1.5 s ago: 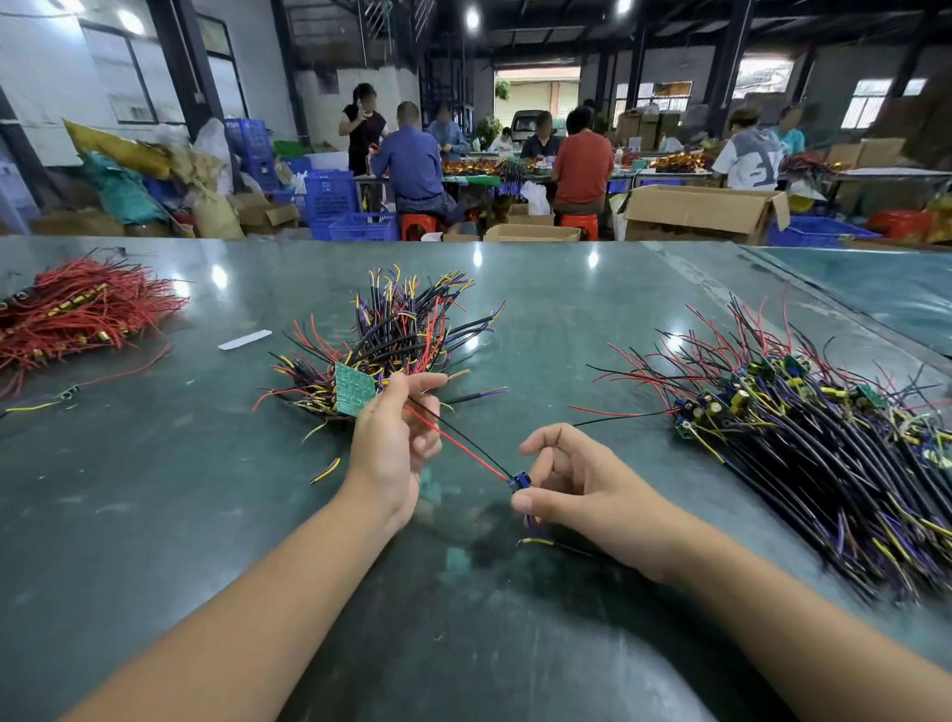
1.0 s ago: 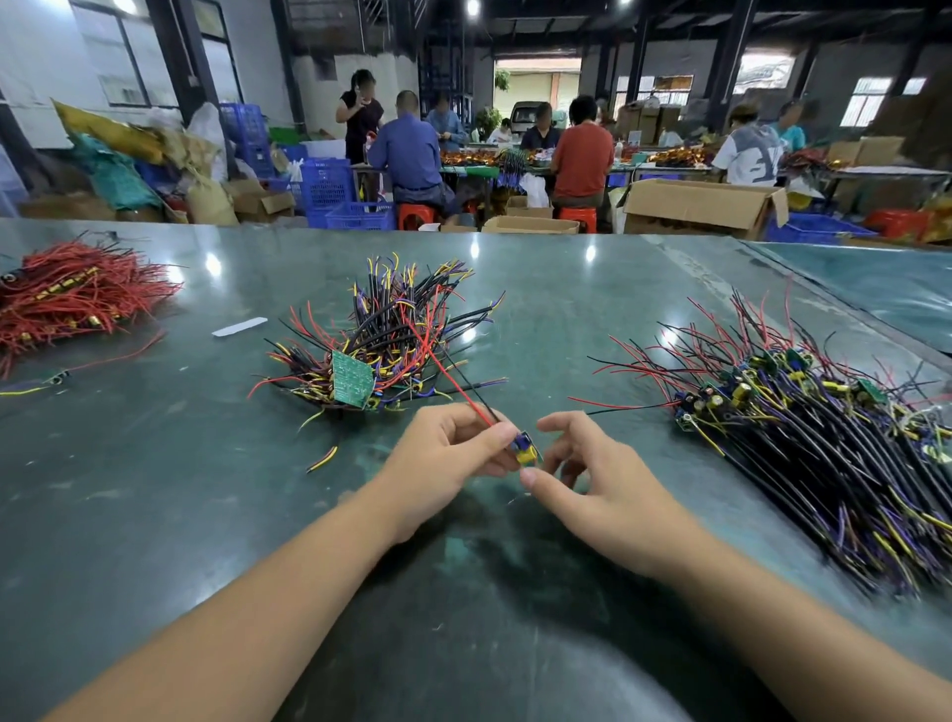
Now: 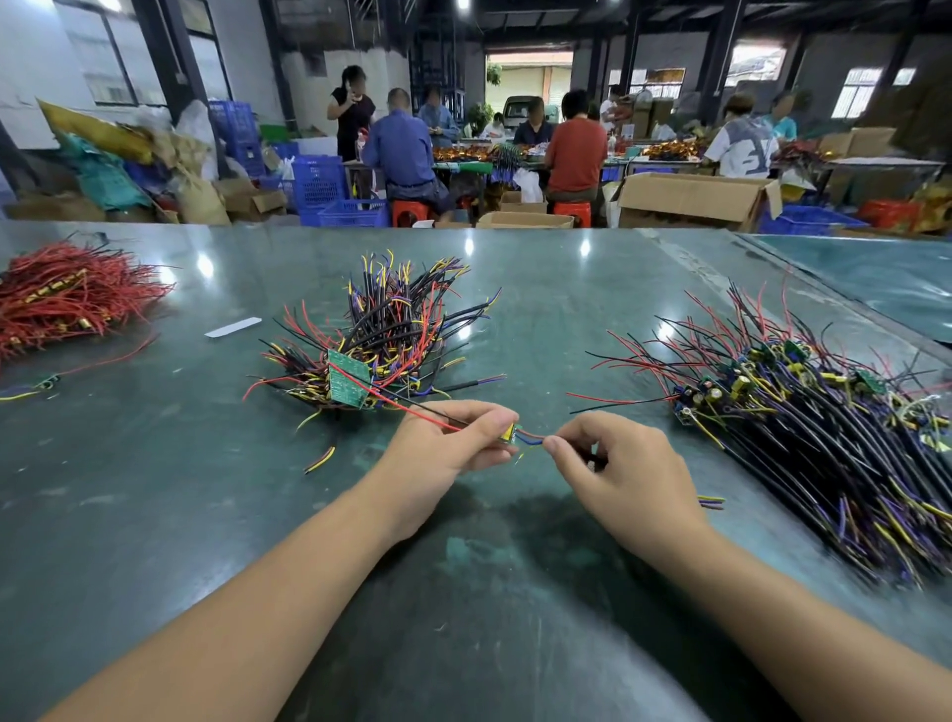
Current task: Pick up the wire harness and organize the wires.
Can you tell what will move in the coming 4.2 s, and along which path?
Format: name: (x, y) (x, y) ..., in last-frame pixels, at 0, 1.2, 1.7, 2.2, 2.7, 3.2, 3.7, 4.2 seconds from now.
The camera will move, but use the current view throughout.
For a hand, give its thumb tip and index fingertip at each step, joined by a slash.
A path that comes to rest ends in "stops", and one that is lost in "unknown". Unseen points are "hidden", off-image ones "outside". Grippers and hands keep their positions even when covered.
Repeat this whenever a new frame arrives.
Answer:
wire harness with small circuit board: (509, 432) (517, 443) (499, 430) (507, 433) (498, 437) (444, 402) (431, 384) (438, 380)
left hand: (514, 417)/(523, 422) (519, 425)/(521, 435) (520, 449)/(526, 430) (509, 433)/(518, 425) (518, 457)/(517, 436) (463, 402)/(460, 395) (451, 388)/(446, 374) (457, 387)/(453, 370)
right hand: (548, 437)/(558, 458) (543, 435)/(564, 469) (533, 436)/(553, 466) (541, 448)/(547, 462) (536, 446)/(544, 462) (549, 435)/(598, 466) (599, 427)/(596, 457) (631, 390)/(611, 397)

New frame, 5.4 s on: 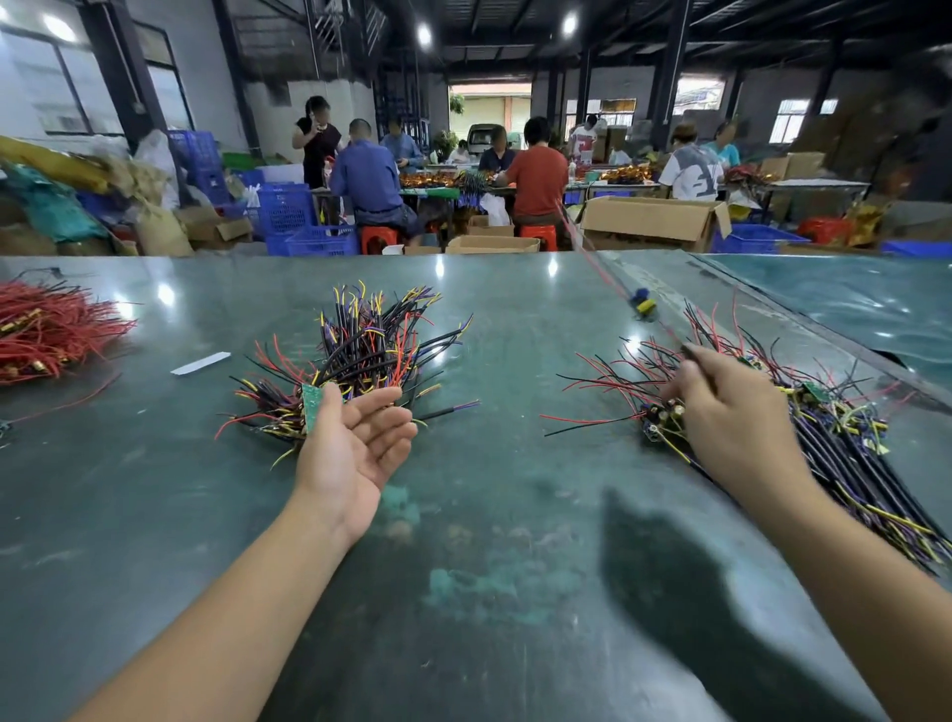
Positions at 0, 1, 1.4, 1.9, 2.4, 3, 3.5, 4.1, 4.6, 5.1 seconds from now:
wire harness with small circuit board: hidden (431, 407) (506, 459) (536, 465) (612, 413) (550, 437) (531, 495) (526, 482) (526, 485) (514, 501)
wire harness with small circuit board: hidden hidden (470, 467) (473, 469) (363, 419) (373, 453) stops
wire harness with small circuit board: hidden hidden (463, 458) (463, 463) (358, 411) (371, 440) stops
left hand: (331, 381)/(395, 392) (386, 391)/(383, 385) (483, 448)/(481, 447) (501, 467)/(484, 462) (396, 400)/(388, 401) (495, 473)/(502, 440) (498, 456)/(513, 443) (490, 451)/(500, 426) (491, 458)/(488, 495) (442, 400)/(482, 423)
right hand: (684, 363)/(662, 373) (593, 454)/(579, 426) (518, 463)/(515, 435) (538, 456)/(543, 447) (626, 394)/(623, 397) (557, 451)/(565, 431) (522, 474)/(504, 453) (524, 466)/(501, 481) (521, 465)/(504, 484) (508, 484)/(496, 506)

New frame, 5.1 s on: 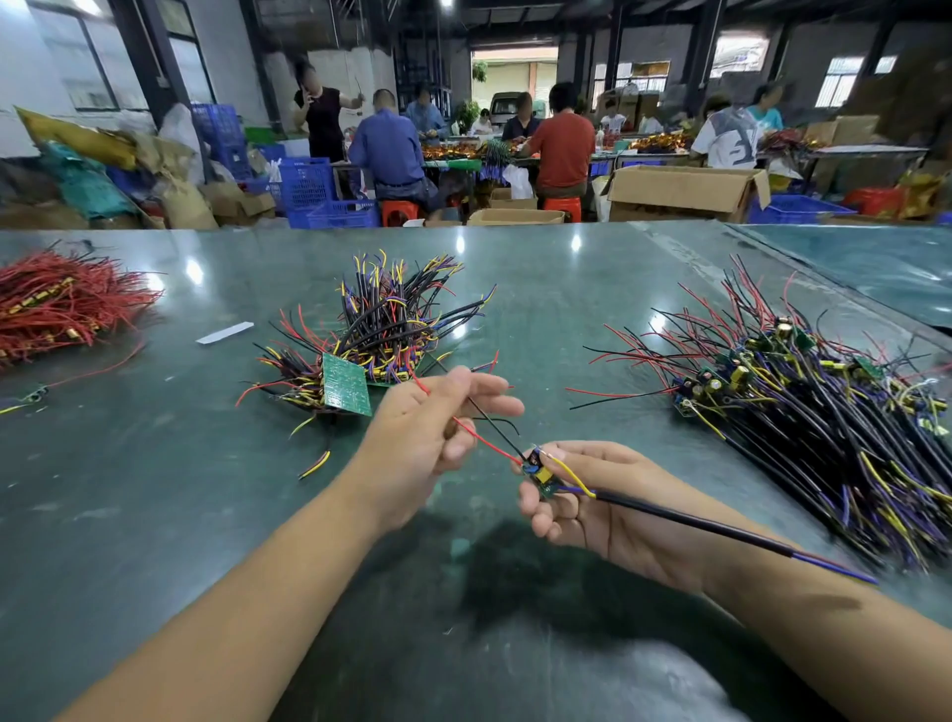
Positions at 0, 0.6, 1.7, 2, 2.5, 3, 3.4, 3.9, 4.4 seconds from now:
wire harness with small circuit board: (540, 472) (540, 481) (537, 482) (544, 465) (481, 408) (510, 418) (519, 411) (500, 420) (483, 410)
left hand: (465, 368)/(507, 392) (399, 340)/(472, 366) (415, 353)/(473, 387) (461, 358)/(517, 398) (463, 383)/(472, 391) (506, 413)/(504, 395) (513, 402)/(527, 387) (529, 431)/(517, 410) (514, 420)/(501, 399)
right hand: (534, 454)/(521, 476) (534, 461)/(520, 484) (535, 460)/(520, 489) (543, 445)/(523, 464) (537, 472)/(521, 410) (549, 442)/(552, 433) (565, 409)/(571, 401) (559, 418)/(567, 407) (690, 369)/(656, 372)

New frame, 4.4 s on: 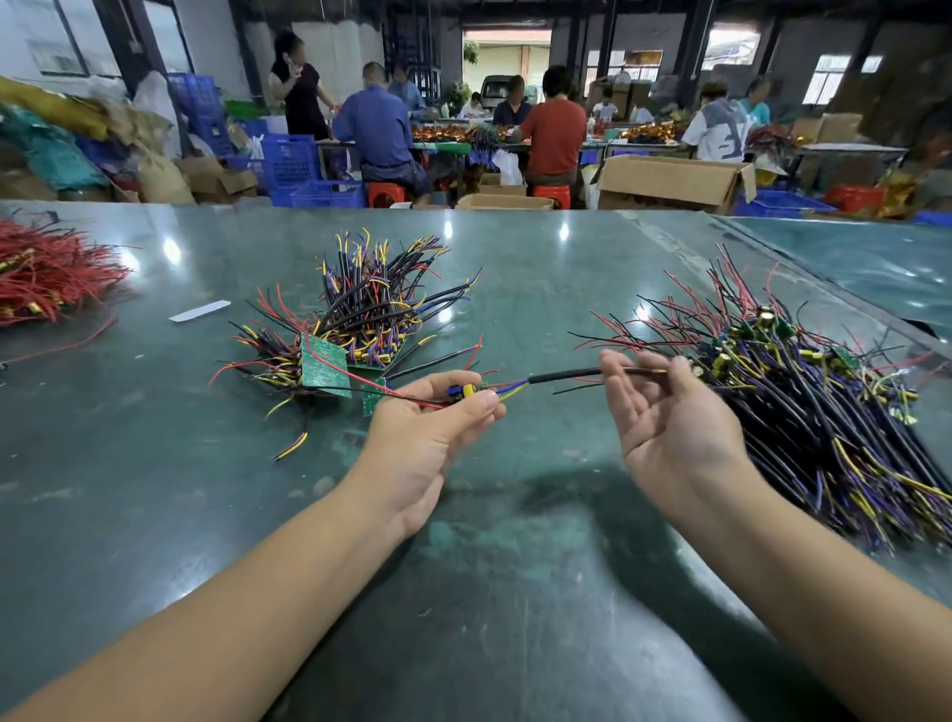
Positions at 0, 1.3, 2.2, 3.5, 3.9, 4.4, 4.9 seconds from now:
wire harness with small circuit board: (466, 393) (476, 417) hidden hidden hidden hidden hidden
wire harness with small circuit board: (375, 402) (375, 402) (375, 402) (569, 390) (525, 420) (537, 429) (547, 422)
wire harness with small circuit board: (375, 389) (375, 389) (375, 389) (550, 390) (509, 416) (518, 424) (527, 418)
left hand: (496, 403)/(484, 382) (346, 327)/(399, 327) (355, 365)/(388, 341) (511, 419)/(551, 399) (511, 419)/(524, 416) (522, 433)/(519, 413) (518, 422)/(526, 410)
right hand: (673, 355)/(640, 357) (493, 444)/(480, 434) (658, 362)/(654, 356) (551, 394)/(531, 395) (509, 438)/(495, 387) (526, 439)/(523, 430) (528, 440)/(522, 416)

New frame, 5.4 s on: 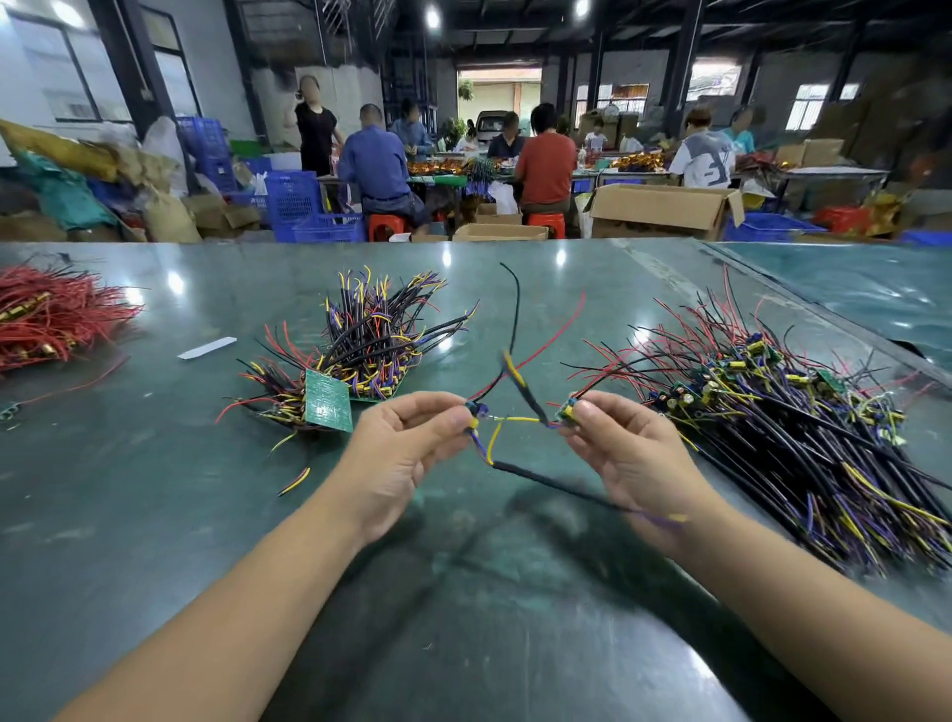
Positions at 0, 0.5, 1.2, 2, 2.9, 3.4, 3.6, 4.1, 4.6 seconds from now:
wire harness with small circuit board: (570, 412) (558, 444) (536, 482) (527, 517) (489, 446) (502, 457) (506, 457) (495, 448) (489, 441)
wire harness with small circuit board: (474, 414) (364, 428) (359, 440) stops
left hand: (461, 420)/(469, 406) (396, 377)/(397, 361) (523, 451)/(514, 464) (379, 364)/(432, 381) (489, 428)/(502, 435) (493, 431)/(506, 433) (527, 461)/(518, 436) (494, 434)/(505, 442) (485, 422)/(498, 430)
right hand: (576, 408)/(576, 401) (552, 432)/(552, 427) (528, 466)/(528, 472) (512, 504)/(521, 505) (489, 519)/(506, 492) (484, 525)/(492, 481) (517, 506)/(494, 481) (545, 466)/(518, 467) (528, 460)/(527, 471)

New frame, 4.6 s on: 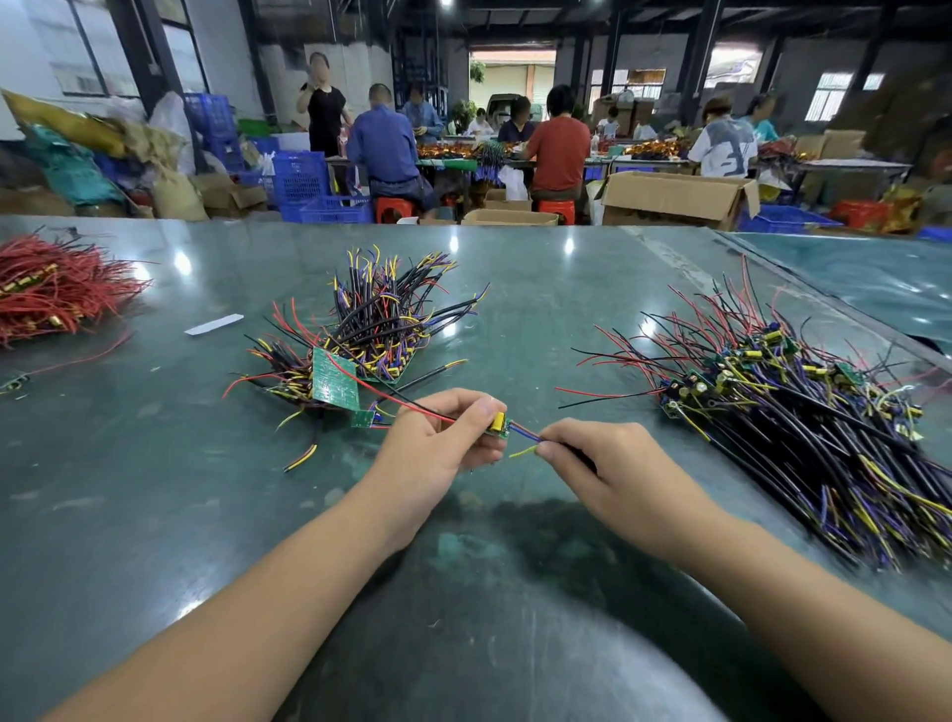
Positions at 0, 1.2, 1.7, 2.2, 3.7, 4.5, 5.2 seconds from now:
wire harness with small circuit board: (498, 423) (497, 440) (497, 436) (454, 430) (500, 419) (499, 417) (486, 433)
left hand: (495, 403)/(508, 412) (513, 452)/(520, 441) (529, 459)/(527, 438) (479, 446)/(479, 440) (384, 334)/(445, 410) (503, 405)/(501, 398) (505, 436)/(513, 432)
right hand: (538, 443)/(535, 455) (541, 445)/(554, 473) (547, 424)/(559, 455) (545, 447)/(609, 465) (544, 425)/(599, 468) (547, 428)/(599, 466) (543, 431)/(591, 463)

